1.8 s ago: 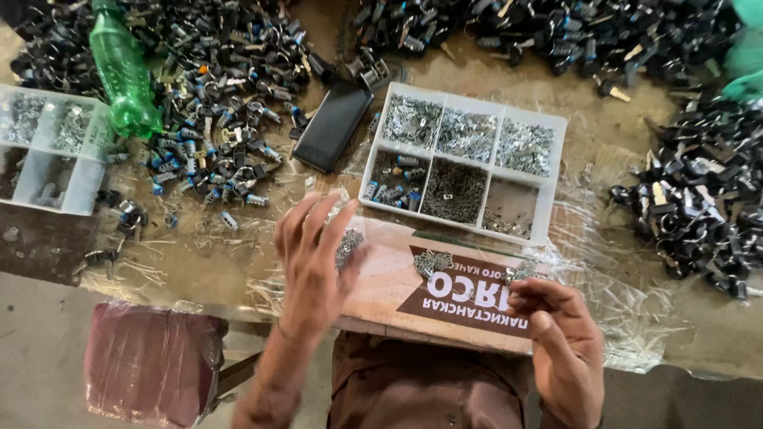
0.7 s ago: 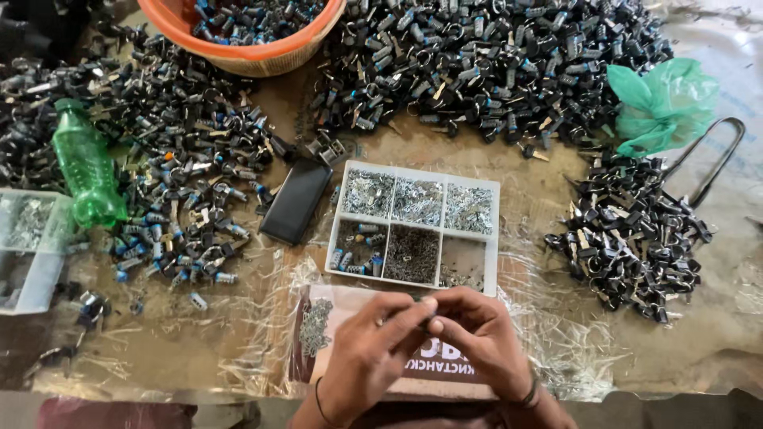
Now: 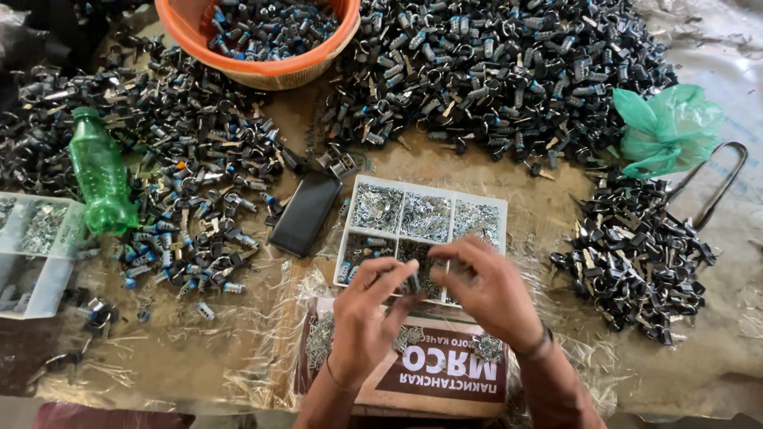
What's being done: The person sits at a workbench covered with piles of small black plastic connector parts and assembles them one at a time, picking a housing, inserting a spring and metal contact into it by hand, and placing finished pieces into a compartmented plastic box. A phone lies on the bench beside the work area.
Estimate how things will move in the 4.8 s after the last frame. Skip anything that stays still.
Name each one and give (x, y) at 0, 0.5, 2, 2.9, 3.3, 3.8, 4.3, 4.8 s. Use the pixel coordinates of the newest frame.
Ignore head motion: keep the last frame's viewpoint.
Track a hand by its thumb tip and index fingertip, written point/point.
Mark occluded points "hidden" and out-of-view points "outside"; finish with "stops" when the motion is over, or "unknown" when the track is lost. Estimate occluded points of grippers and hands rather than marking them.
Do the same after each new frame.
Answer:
right hand: (439, 280)/(436, 261) (432, 275)/(432, 274) (435, 286)/(432, 283) (436, 267)/(433, 269) (439, 257)/(443, 248) (432, 278)/(431, 278) (431, 275)/(431, 277) (429, 281)/(431, 274)

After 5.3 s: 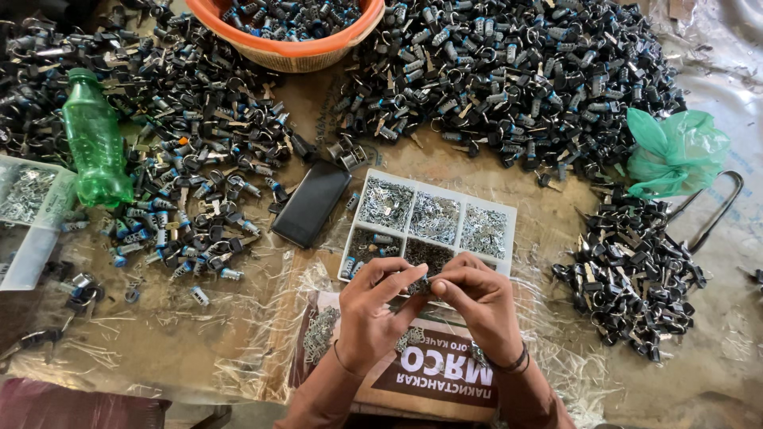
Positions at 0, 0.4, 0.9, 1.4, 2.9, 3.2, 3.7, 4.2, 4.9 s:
right hand: (436, 286)/(432, 284) (443, 284)/(442, 283) (436, 285)/(439, 281) (434, 286)/(439, 281) (438, 286)/(442, 283) (441, 280)/(448, 269) (428, 278)/(432, 260) (435, 282)/(436, 278) (431, 287)/(434, 280)

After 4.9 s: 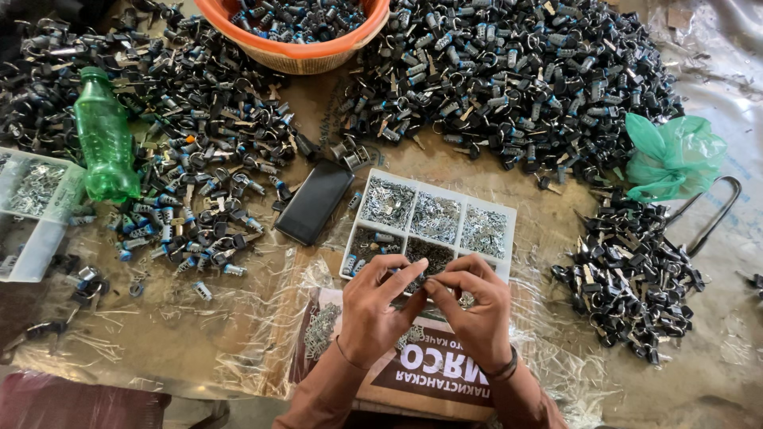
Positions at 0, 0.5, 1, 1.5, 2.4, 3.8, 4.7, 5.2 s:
grey lock cylinder with blue tip: (422, 279) (426, 281) (426, 281) (407, 278) (419, 279) (357, 385) (411, 419) (423, 419)
pair of black-headed keys on a ring: hidden hidden hidden hidden (574, 342) (545, 339) stops
left hand: (427, 291)/(423, 260) (428, 294)/(424, 263) (426, 294)/(423, 262) (412, 293)/(404, 262) (427, 292)/(420, 263) (367, 397)/(349, 375) outside/(410, 400) outside/(426, 399)
right hand: (431, 286)/(435, 279) (435, 285)/(438, 281) (438, 274)/(445, 263) (583, 230)/(595, 218) (558, 332)/(562, 324) (398, 394)/(421, 341) (433, 428)/(437, 416) (450, 415)/(458, 408)

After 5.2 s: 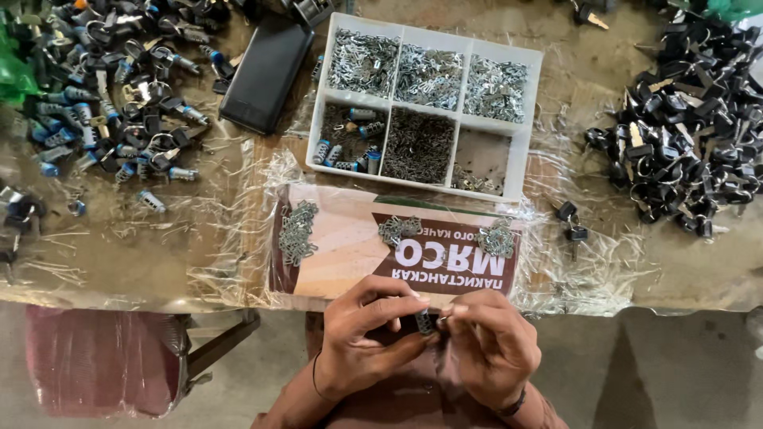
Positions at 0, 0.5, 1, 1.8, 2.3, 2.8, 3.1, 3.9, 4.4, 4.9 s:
grey lock cylinder with blue tip: (423, 321) (417, 314) (427, 324) (425, 323) (388, 300) (393, 302) (420, 317) (434, 324) (424, 315) (433, 315)
left hand: (427, 337)/(424, 301) (421, 333)/(415, 295) (430, 344)/(417, 304) (428, 336)/(422, 307) (396, 315)/(382, 287) (399, 317)/(385, 288) (422, 333)/(414, 300) (436, 339)/(435, 305) (427, 332)/(420, 298) (434, 332)/(430, 299)
right hand: (454, 314)/(463, 307) (441, 335)/(435, 327) (440, 327)/(445, 319) (438, 310)/(437, 301) (407, 290)/(426, 253) (420, 311)/(421, 296) (448, 315)/(451, 308) (446, 322)/(448, 318) (468, 289)/(494, 264) (458, 328)/(466, 319)

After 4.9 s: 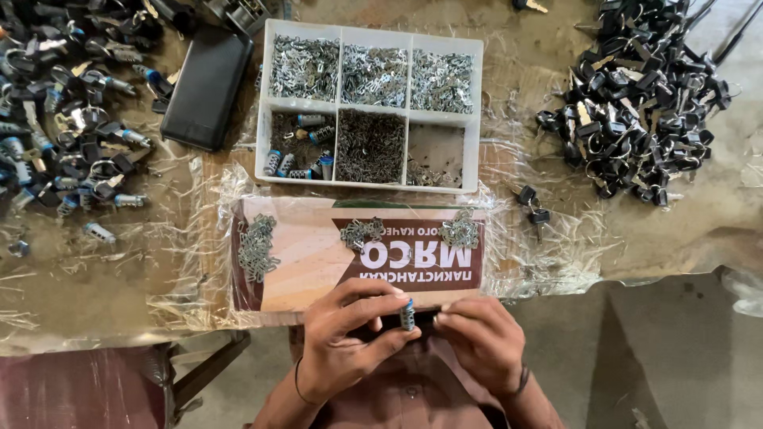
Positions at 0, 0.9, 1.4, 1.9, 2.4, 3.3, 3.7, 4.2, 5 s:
grey lock cylinder with blue tip: (408, 316) (419, 325) (397, 313) (314, 300) (244, 305) (379, 312) (389, 321) (397, 326) (390, 315)
left hand: (411, 332)/(402, 300) (419, 339)/(416, 307) (402, 331)/(392, 298) (330, 313)/(301, 285) (266, 316)/(223, 292) (385, 331)/(368, 294) (393, 338)/(379, 302) (398, 341)/(387, 307) (397, 334)/(384, 300)
right hand: (438, 324)/(444, 315) (431, 323)/(427, 310) (444, 295)/(459, 267) (373, 307)/(386, 255) (303, 318)/(295, 261) (408, 321)/(416, 310) (410, 333)/(411, 326) (411, 328)/(410, 313) (436, 325)/(441, 309)

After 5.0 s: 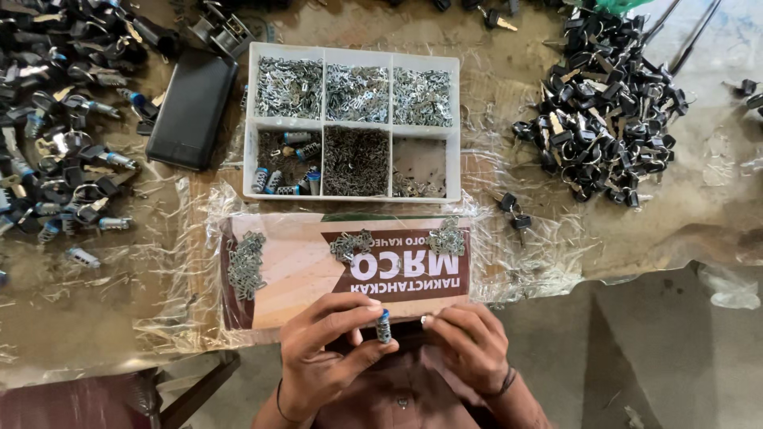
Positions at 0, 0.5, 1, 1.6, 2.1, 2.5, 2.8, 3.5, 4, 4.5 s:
grey lock cylinder with blue tip: (384, 327) (400, 336) (404, 339) (342, 339) (294, 342) (372, 343) (389, 349) (417, 327) (411, 308) (416, 310)
pair of black-headed keys on a ring: (514, 212) (514, 212) (514, 212) (514, 212) (514, 212) (514, 212) (514, 212) (514, 212) (532, 237) (475, 295)
left hand: (391, 345)/(377, 311) (408, 360)/(394, 317) (404, 355)/(397, 322) (352, 358)/(330, 327) (312, 355)/(280, 329) (379, 358)/(360, 324) (393, 370)/(377, 332) (406, 343)/(416, 316) (411, 318)/(414, 297) (417, 313)/(417, 298)
right hand: (430, 335)/(433, 317) (421, 349)/(424, 330) (416, 346)/(420, 340) (362, 327)/(352, 304) (356, 329)/(351, 296) (399, 357)/(399, 347) (405, 357)/(403, 347) (422, 336)/(430, 320) (511, 239)/(522, 222) (467, 300)/(468, 284)

